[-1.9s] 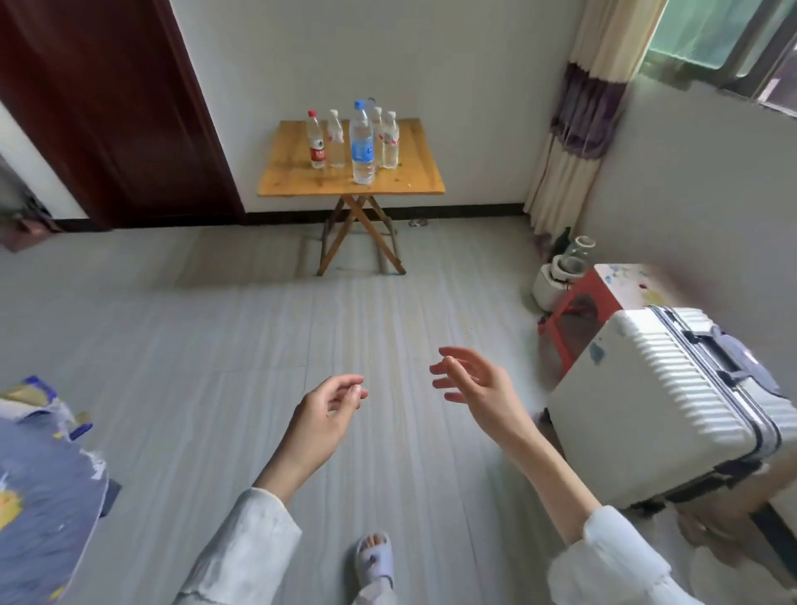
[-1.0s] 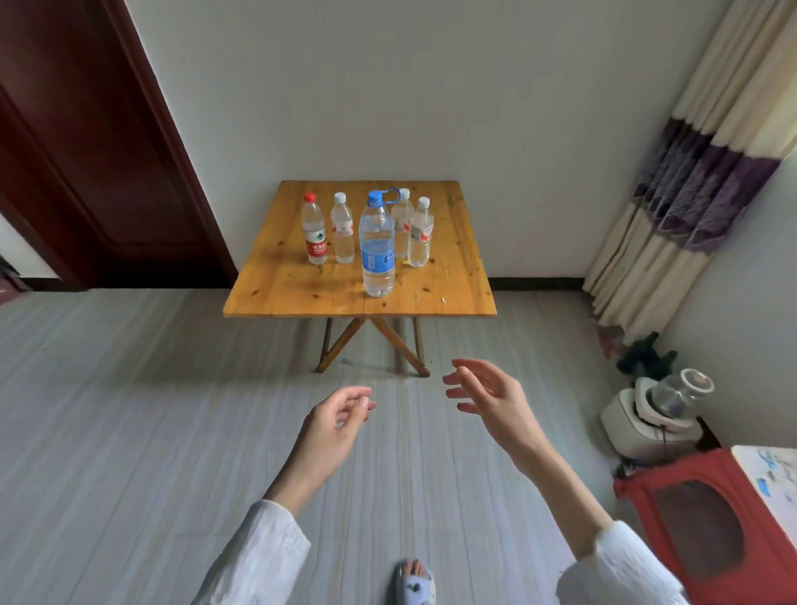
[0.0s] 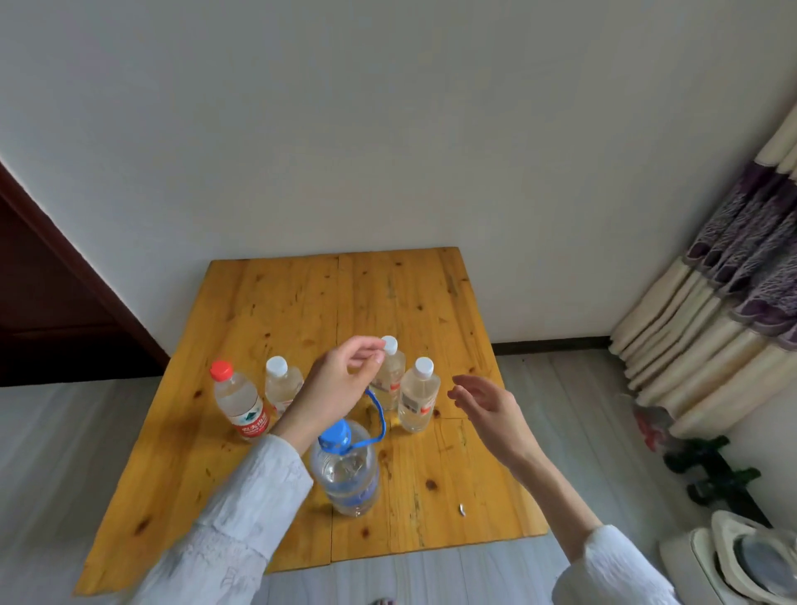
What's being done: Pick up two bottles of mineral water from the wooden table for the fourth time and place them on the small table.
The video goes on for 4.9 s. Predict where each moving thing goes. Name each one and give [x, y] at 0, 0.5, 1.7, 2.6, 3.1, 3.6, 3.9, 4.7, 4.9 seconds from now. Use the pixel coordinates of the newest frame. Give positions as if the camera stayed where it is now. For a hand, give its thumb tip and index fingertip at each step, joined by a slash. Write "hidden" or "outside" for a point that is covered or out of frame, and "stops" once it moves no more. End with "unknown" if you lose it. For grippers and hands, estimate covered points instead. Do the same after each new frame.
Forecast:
small white-capped water bottle: [389, 373] [390, 371] [638, 442] hidden hidden hidden hidden hidden hidden
small white-capped water bottle: [418, 395] [418, 392] [692, 570] hidden hidden hidden hidden hidden hidden
left hand: [382, 353]/[393, 344] [392, 351]/[397, 329] [683, 432]/[717, 399] unknown
right hand: [454, 385]/[447, 376] [418, 375]/[425, 353] [742, 563]/[776, 555] unknown

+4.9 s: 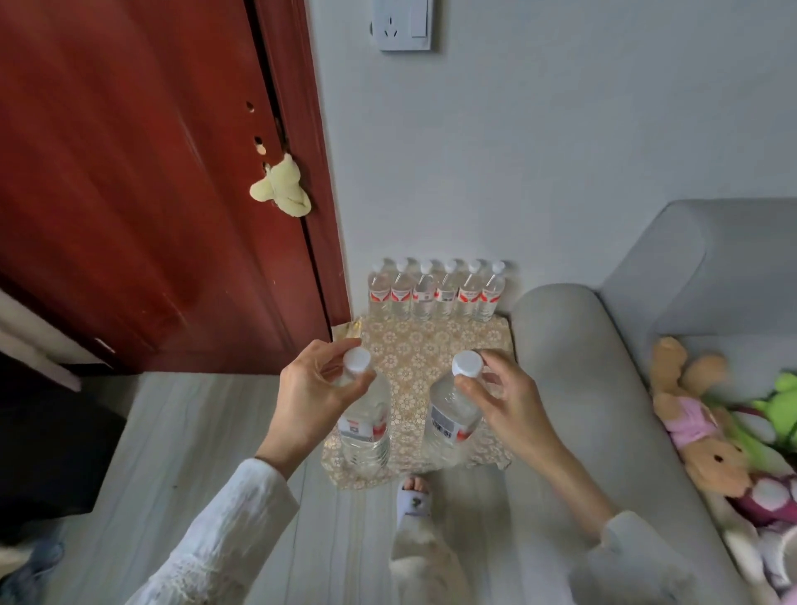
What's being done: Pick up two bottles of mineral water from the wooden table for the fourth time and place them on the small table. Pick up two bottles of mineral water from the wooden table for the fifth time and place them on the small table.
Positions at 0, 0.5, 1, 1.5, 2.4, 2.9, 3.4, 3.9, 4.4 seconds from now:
small white-capped water bottle: [362, 410] [392, 280] [382, 275] [383, 270] [361, 295] hidden hidden hidden hidden
small white-capped water bottle: [455, 408] [429, 282] [400, 278] [399, 272] [382, 292] hidden hidden hidden hidden
left hand: [373, 372]/[362, 341] [387, 301]/[378, 289] [382, 298]/[375, 291] [387, 288]/[378, 281] [269, 443]/[268, 442] unknown
right hand: [453, 378]/[454, 363] [425, 309]/[427, 296] [406, 302]/[402, 291] [406, 293]/[400, 282] [287, 392]/[273, 376] unknown

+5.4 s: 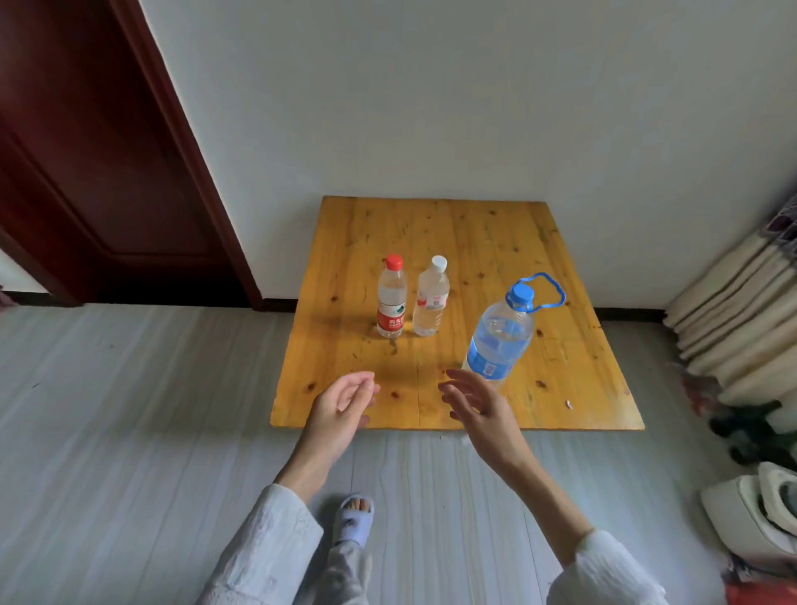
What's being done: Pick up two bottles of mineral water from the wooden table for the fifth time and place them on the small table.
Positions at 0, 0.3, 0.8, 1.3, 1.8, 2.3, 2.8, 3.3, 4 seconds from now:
small red-capped water bottle: [391, 298] [391, 298] [399, 293] [390, 288] [423, 330] outside hidden hidden hidden
small white-capped water bottle: [431, 297] [431, 297] [432, 292] [426, 291] [453, 369] outside hidden hidden hidden
left hand: [369, 380]/[379, 374] [385, 301]/[378, 282] [407, 275]/[408, 268] [402, 259]/[400, 262] [460, 293]/[462, 303] outside unknown
right hand: [444, 384]/[443, 370] [428, 296]/[434, 290] [429, 272]/[443, 270] [425, 270]/[436, 271] [469, 348]/[478, 343] outside unknown

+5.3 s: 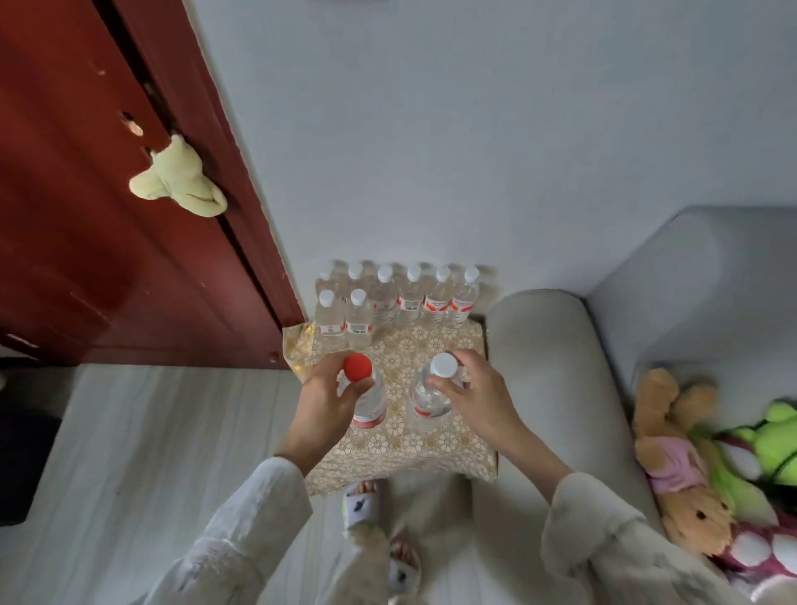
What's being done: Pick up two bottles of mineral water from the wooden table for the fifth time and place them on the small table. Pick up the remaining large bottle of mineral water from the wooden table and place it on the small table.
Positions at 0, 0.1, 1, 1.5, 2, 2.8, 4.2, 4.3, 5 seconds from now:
small red-capped water bottle: [364, 392] [371, 372] [391, 321] stops
small white-capped water bottle: [435, 387] [431, 371] [418, 322] stops
left hand: [370, 377]/[365, 356] [377, 355]/[374, 338] [390, 307]/[393, 294] [393, 311]/[382, 290] [309, 448]/[304, 434] unknown
right hand: [424, 377]/[437, 355] [421, 354]/[431, 337] [409, 299]/[418, 292] [414, 305]/[422, 292] [361, 386]/[352, 377] unknown

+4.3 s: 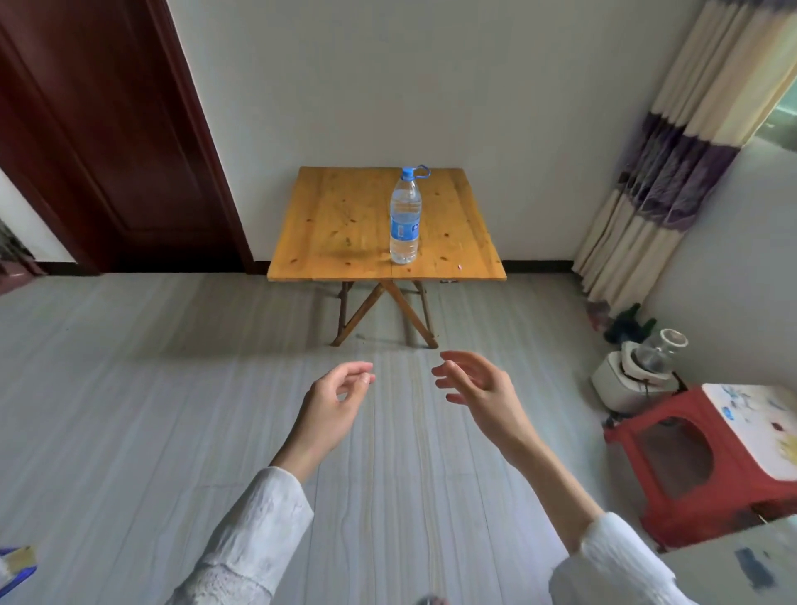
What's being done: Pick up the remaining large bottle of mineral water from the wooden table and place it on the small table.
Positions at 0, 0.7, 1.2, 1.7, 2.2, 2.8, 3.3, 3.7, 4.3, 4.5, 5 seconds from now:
large water bottle with blue cap and handle: [405, 218] [405, 218] [406, 214] [412, 205] [447, 229] [560, 412] hidden hidden hidden hidden hidden
left hand: [364, 375]/[376, 366] [381, 216]/[378, 211] [403, 187]/[401, 185] [410, 173]/[415, 183] [455, 195]/[456, 197] [580, 376]/[600, 375] unknown
right hand: [444, 361]/[437, 355] [422, 215]/[428, 214] [405, 201]/[421, 203] [414, 183]/[424, 191] [455, 209]/[463, 213] [573, 375]/[597, 399] unknown

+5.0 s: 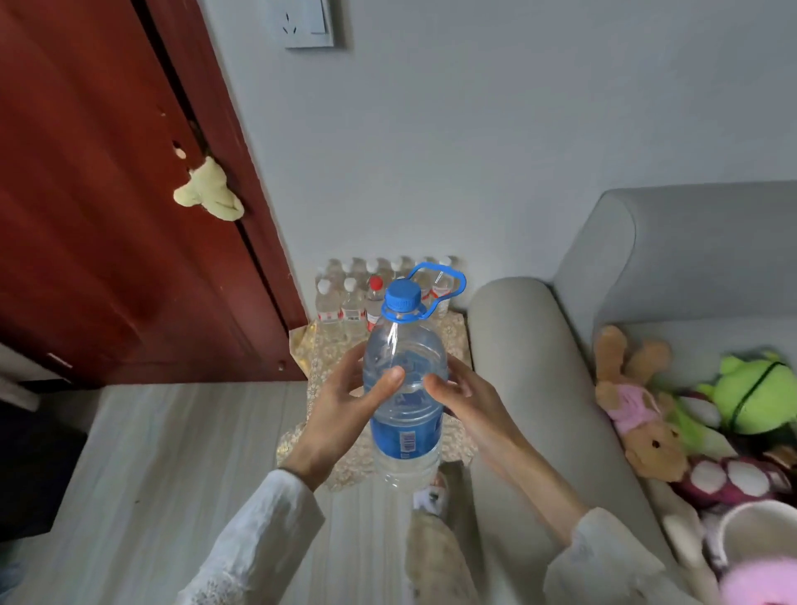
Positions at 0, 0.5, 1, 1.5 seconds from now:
large water bottle with blue cap and handle: [405, 388] [427, 278] [434, 284] [434, 284]
left hand: [404, 370]/[395, 339] [428, 289]/[417, 260] [433, 293]/[426, 272] [430, 293]/[421, 275]
right hand: [416, 378]/[413, 356] [435, 288]/[432, 270] [438, 295]/[439, 282] [440, 295]/[440, 276]

